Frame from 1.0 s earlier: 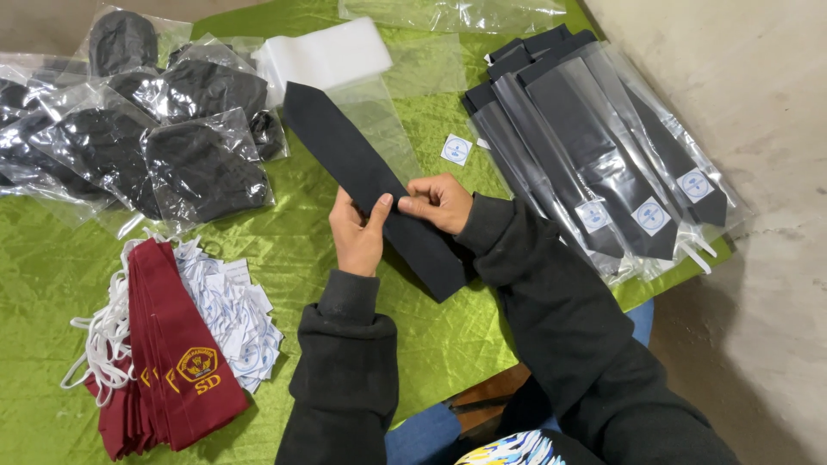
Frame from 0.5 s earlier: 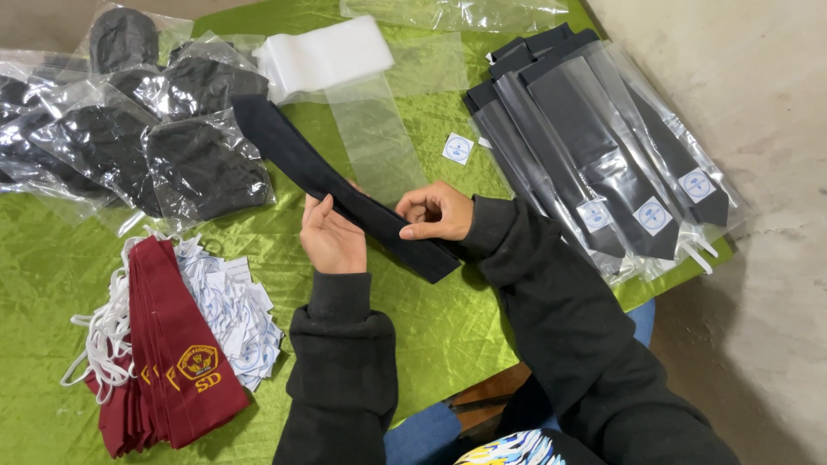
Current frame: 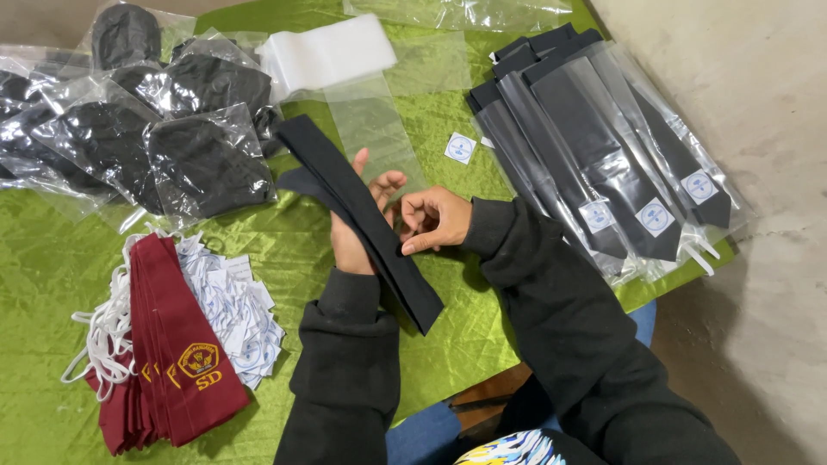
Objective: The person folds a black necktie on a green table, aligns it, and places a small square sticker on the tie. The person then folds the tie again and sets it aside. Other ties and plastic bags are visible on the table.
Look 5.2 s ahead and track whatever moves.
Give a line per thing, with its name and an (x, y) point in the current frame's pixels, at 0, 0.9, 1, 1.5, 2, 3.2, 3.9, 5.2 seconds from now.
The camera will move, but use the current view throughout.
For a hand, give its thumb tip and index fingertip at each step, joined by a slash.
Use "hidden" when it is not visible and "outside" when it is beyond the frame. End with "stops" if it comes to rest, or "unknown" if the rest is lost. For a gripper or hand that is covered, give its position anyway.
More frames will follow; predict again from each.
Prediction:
black necktie: (366, 225) (395, 224) (400, 225) (402, 222) (405, 226) stops
left hand: (335, 183)/(364, 155) (401, 198)/(382, 156) (380, 188)/(382, 165) (348, 186)/(360, 172) (384, 188)/(366, 158) (367, 192)/(372, 183) (397, 197)/(379, 172) (358, 197)/(378, 193)
right hand: (403, 249)/(414, 230) (404, 192)/(403, 173) (402, 191)/(403, 179) (431, 163)/(422, 169) (421, 173)/(416, 178) (401, 189)/(407, 183) (403, 191)/(406, 162) (398, 201)/(413, 198)

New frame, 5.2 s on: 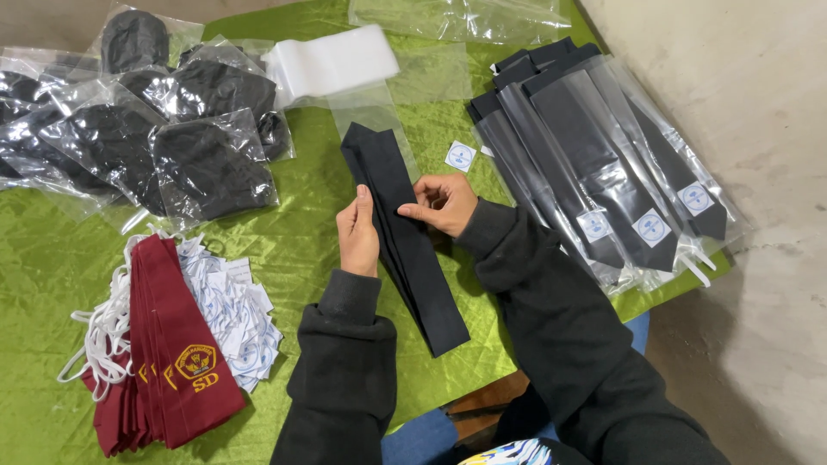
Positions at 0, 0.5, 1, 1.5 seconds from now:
left hand: (360, 202)/(380, 199) (382, 203)/(382, 189) (395, 200)/(382, 179) (382, 195)/(387, 184)
right hand: (400, 207)/(414, 204) (400, 199)/(405, 176) (403, 188)/(404, 167) (400, 198)/(396, 180)

